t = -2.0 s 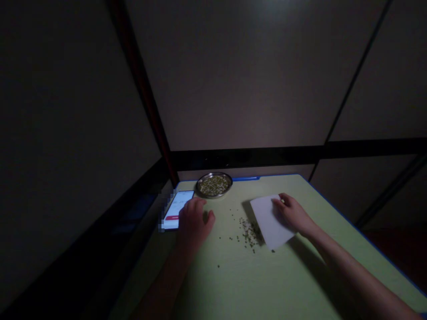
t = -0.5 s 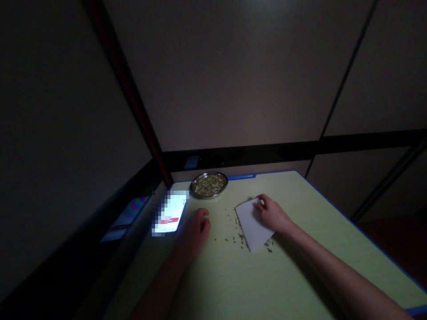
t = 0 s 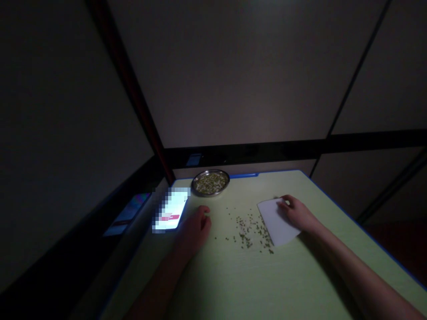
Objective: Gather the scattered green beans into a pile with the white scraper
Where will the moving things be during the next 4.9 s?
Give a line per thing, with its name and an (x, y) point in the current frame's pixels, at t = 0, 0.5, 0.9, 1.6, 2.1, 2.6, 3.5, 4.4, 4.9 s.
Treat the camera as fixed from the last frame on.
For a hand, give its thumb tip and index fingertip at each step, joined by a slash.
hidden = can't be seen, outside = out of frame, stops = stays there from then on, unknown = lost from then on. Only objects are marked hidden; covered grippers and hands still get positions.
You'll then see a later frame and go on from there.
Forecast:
white paper scraper: (278, 221) (289, 209) (280, 212) (285, 218) (306, 206) (305, 212) (308, 252) (295, 299) (295, 308)
right hand: (280, 203)/(279, 201) (294, 191)/(291, 192) (285, 194)/(285, 195) (293, 202)/(294, 206) (309, 187)/(309, 192) (294, 192)/(301, 195) (292, 223)/(298, 228) (269, 260)/(278, 261) (266, 266)/(275, 266)

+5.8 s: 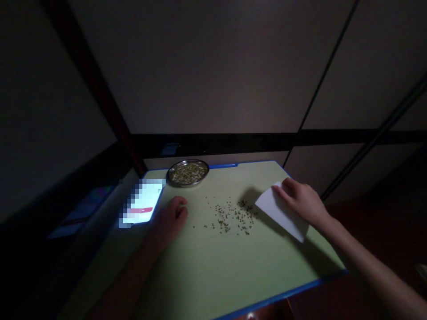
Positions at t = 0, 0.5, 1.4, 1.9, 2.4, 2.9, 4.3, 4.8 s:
white paper scraper: (282, 212) (226, 212) (249, 203) (250, 200) (242, 206) (249, 204) (257, 201) (200, 203)
left hand: (186, 208)/(186, 206) (182, 207)/(182, 204) (183, 207)/(183, 204) (181, 205)/(180, 202) (181, 204)/(180, 203) (181, 205)/(180, 202) (180, 204)/(177, 206) (155, 199)/(150, 203)
right hand: (274, 188)/(282, 194) (221, 192)/(231, 193) (247, 185)/(255, 186) (251, 180)/(257, 182) (244, 185)/(249, 186) (250, 185)/(255, 186) (259, 183)/(261, 185) (204, 185)/(202, 180)

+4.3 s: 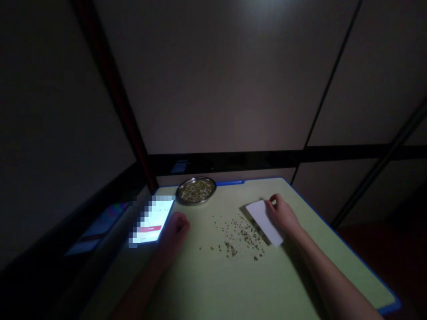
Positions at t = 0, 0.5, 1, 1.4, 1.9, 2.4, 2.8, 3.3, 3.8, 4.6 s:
white paper scraper: (265, 221) (207, 223) (201, 234) (205, 221) (206, 215) (216, 200) (230, 204) (214, 209) (222, 209) (255, 199)
left hand: (188, 224)/(185, 225) (165, 218)/(160, 222) (163, 218)/(158, 222) (164, 218)/(160, 222) (166, 219)/(162, 223) (167, 219)/(164, 223) stops
right hand: (267, 201)/(269, 203) (211, 204)/(210, 199) (192, 221)/(200, 215) (195, 211)/(203, 204) (196, 208)/(203, 200) (217, 190)/(219, 186) (236, 193)/(234, 188) (222, 201)/(221, 197) (227, 200)/(228, 195) (260, 194)/(261, 191)

